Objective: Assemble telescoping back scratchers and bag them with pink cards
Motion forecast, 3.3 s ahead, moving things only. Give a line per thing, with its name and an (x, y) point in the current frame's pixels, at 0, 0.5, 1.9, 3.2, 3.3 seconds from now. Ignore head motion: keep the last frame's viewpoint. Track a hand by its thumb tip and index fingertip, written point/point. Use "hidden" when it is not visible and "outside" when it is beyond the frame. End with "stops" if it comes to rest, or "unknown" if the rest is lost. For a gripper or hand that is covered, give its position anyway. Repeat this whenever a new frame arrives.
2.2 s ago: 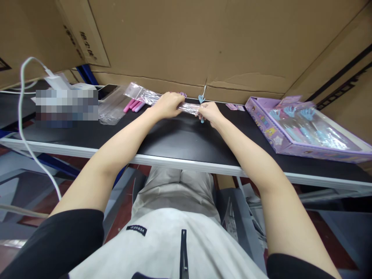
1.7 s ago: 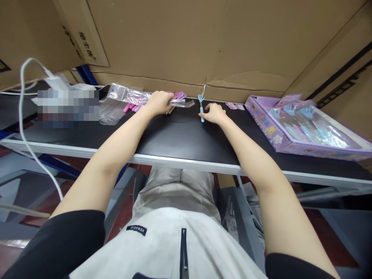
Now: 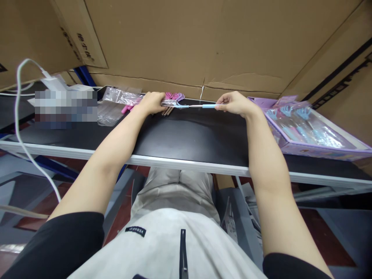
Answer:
blue back scratcher: (199, 106) (191, 106) (168, 106) (196, 114) (196, 114)
clear plastic sleeve bag: (141, 99) (148, 101) (166, 105) (197, 117) (197, 117)
left hand: (165, 108)/(164, 104) (169, 110)/(170, 107) (177, 110)/(180, 109) (191, 120)/(197, 117) (190, 120)/(197, 117)
right hand: (209, 109)/(216, 105) (205, 111)/(211, 106) (180, 112)/(191, 111) (195, 125)/(199, 126) (195, 124)/(198, 125)

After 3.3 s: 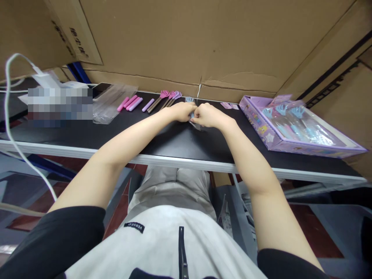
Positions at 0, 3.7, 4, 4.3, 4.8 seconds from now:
blue back scratcher: (192, 112) (181, 113) stops
clear plastic sleeve bag: (194, 115) (181, 113) stops
left hand: (187, 118)/(194, 115) (173, 114)/(176, 115) (175, 116)/(179, 113) stops
right hand: (192, 122)/(195, 123) (225, 105)/(235, 107) (225, 108)/(236, 108) (226, 104)/(233, 100) (219, 107)/(225, 103)

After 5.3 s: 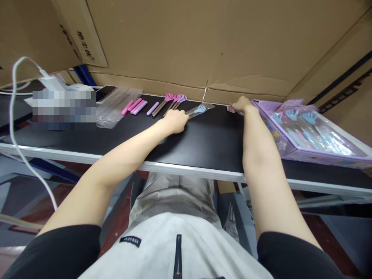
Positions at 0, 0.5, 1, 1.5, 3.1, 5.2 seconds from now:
blue back scratcher: (188, 115) (188, 115) (188, 115) (188, 115) (188, 118) (174, 120)
clear plastic sleeve bag: (188, 115) (188, 115) (188, 115) (188, 115) (188, 118) (173, 120)
small pink card: (238, 105) (237, 102) (241, 100) (238, 109) (238, 96) (215, 105)
left hand: (181, 122)/(184, 120) (181, 122)/(184, 120) (181, 122)/(184, 120) (181, 122)/(184, 120) (179, 123)/(182, 120) (213, 119)/(211, 108)
right hand: (229, 107)/(234, 106) (239, 103)/(239, 103) (241, 103)/(240, 100) (235, 111)/(239, 108) (241, 100)/(238, 98) (217, 108)/(221, 102)

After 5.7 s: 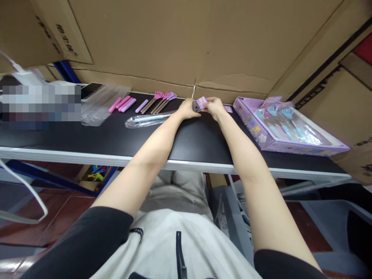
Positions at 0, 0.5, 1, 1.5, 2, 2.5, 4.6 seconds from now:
right hand: (203, 106)/(205, 100) (201, 108)/(202, 101) (203, 109)/(204, 100) (199, 107)/(200, 99) (200, 107)/(201, 104) (202, 104)/(202, 102) (194, 90)/(199, 89)

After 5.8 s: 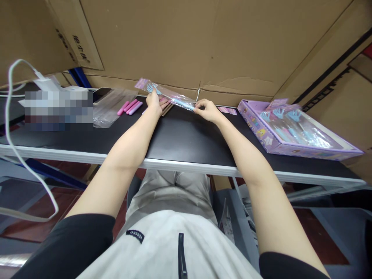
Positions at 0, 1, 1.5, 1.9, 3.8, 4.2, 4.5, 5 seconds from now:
blue back scratcher: (171, 98) (174, 97) (181, 100) (186, 98) hidden (287, 125) stops
clear plastic sleeve bag: (170, 97) (172, 96) (179, 99) (184, 98) hidden (286, 123) stops
small pink card: (142, 84) (145, 85) (158, 87) (162, 86) (279, 102) stops
pink-claw metal scratcher shaft: (157, 105) (157, 105) (157, 105) (157, 105) (157, 105) (157, 105) (157, 104) (164, 99)
left hand: (160, 83)/(158, 88) (159, 91)/(161, 90) (171, 93)/(173, 93) (174, 89)/(179, 92) (180, 105)/(181, 103) (154, 106)/(154, 102) (156, 111)/(155, 108) (162, 107)/(162, 104)
right hand: (191, 111)/(195, 112) (194, 102)/(198, 101) (185, 113)/(187, 95) (194, 109)/(190, 100) unknown

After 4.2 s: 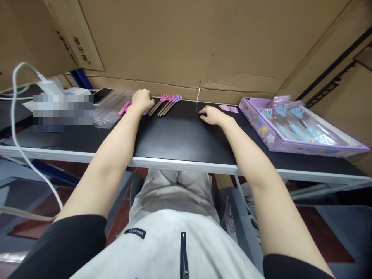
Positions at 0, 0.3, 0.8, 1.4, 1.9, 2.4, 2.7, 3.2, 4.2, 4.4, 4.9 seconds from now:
pink-claw metal scratcher shaft: (158, 104) (158, 104) (164, 98) (194, 110) (195, 110) (195, 109) (196, 107) (198, 105) (199, 101) (199, 101) (203, 100)
pink handle grip: (124, 109) (124, 109) (124, 109) (124, 109) (130, 106) (135, 104) (138, 103) (153, 95) (166, 100) (167, 99) (175, 98)
left hand: (154, 105)/(154, 102) (157, 110)/(156, 108) (162, 106)/(162, 103) (176, 100)/(174, 101) (143, 96)/(126, 99) (148, 102)/(139, 106) (149, 97)/(136, 103) (155, 95)/(156, 96) (168, 103)/(172, 100) (170, 102)/(173, 100) (178, 98)/(180, 101)
right hand: (201, 118)/(197, 113) (198, 118)/(194, 115) (196, 115)/(193, 108) (195, 111)/(193, 110) (198, 110)/(195, 110) (198, 110)/(194, 109) (196, 108)/(193, 109) (194, 106)/(190, 105) (202, 104)/(199, 103) (204, 104)/(199, 102) (203, 101)/(200, 104)

